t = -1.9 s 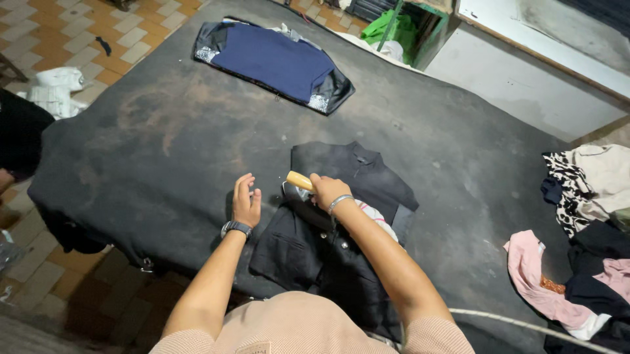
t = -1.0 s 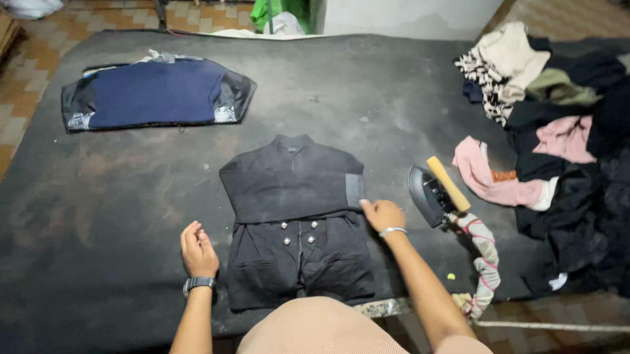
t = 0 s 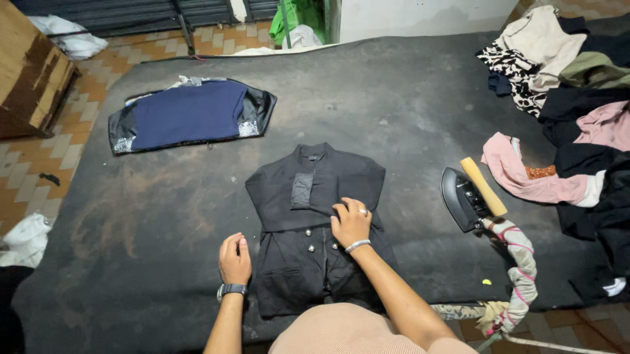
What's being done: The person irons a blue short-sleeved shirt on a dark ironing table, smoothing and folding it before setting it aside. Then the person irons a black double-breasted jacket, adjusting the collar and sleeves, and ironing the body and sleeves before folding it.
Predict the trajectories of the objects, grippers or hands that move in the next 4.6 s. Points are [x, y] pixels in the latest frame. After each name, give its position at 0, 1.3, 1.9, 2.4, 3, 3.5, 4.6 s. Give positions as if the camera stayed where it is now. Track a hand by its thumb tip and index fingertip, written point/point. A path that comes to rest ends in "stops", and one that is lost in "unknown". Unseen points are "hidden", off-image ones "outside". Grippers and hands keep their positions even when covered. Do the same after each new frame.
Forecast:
steam iron with wooden handle: [471, 195] [325, 194] [376, 176] [446, 191] stops
black double-breasted jacket: [317, 226] [321, 229] [321, 229] [321, 229] [321, 228] [319, 220] [316, 192]
left hand: [242, 239]/[241, 235] [234, 246]/[225, 241] [227, 253]/[222, 249] [242, 271]/[241, 271] [262, 291]/[269, 285] [260, 239]/[278, 236] [263, 210]/[253, 203]
right hand: [332, 219]/[334, 206] [332, 195]/[333, 177] [380, 187]/[383, 167] [404, 243]/[416, 246] [393, 288]/[404, 270] [388, 238]/[384, 236] [376, 192]/[383, 189]

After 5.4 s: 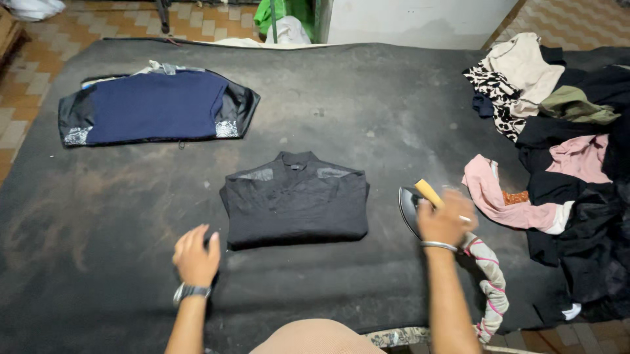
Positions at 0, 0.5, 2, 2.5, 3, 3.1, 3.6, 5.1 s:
steam iron with wooden handle: [419, 207] [398, 205] [309, 217] [276, 189] [283, 177] [306, 184] [354, 194] [231, 210]
left hand: [218, 235]/[208, 225] [281, 216]/[276, 194] [223, 258]/[222, 253] [214, 266]/[209, 259] [212, 263]/[204, 256] [211, 262]/[204, 255] [261, 204]/[244, 184] [199, 252]/[193, 249]
right hand: [415, 204]/[439, 194] [404, 212]/[415, 201] [321, 222]/[325, 207] [288, 191]/[290, 178] [293, 169]/[293, 162] [319, 176]/[319, 169] [370, 186]/[372, 180] [240, 214]/[237, 199]

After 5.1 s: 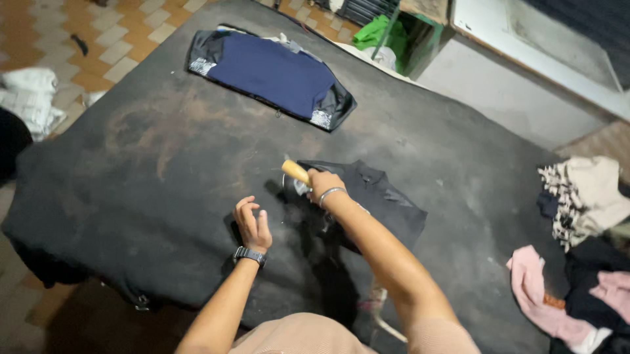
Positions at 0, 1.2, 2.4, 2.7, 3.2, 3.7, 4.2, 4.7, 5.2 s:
steam iron with wooden handle: [303, 189] [477, 258] [477, 258] [477, 258] [477, 258] [435, 244] [395, 203] [414, 228] [425, 216]
black double-breasted jacket: [359, 206] [359, 210] [353, 188] [346, 216] stops
left hand: [267, 211]/[262, 206] [327, 224]/[331, 225] [369, 192]/[363, 166] [300, 200]/[295, 187] [278, 227]/[274, 217] [280, 225]/[280, 218] [278, 222]/[276, 221] [268, 223]/[267, 222] [267, 231]/[266, 228]
right hand: [309, 196]/[313, 182] [357, 248]/[366, 224] [341, 258]/[352, 245] [367, 284]/[373, 277] [456, 263]/[490, 261] [439, 243]/[453, 232] [397, 197]/[409, 189] [419, 224]/[430, 217] [435, 216]/[443, 214]

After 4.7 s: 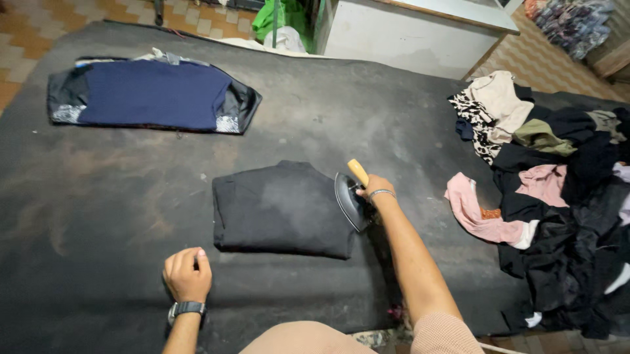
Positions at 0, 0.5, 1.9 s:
steam iron with wooden handle: [354, 197] [358, 183] [242, 208]
left hand: [202, 252]/[201, 252] [205, 261]/[203, 258] [191, 264]/[191, 256]
right hand: [356, 192]/[364, 181] [365, 180]/[372, 175] [242, 205]/[238, 193]

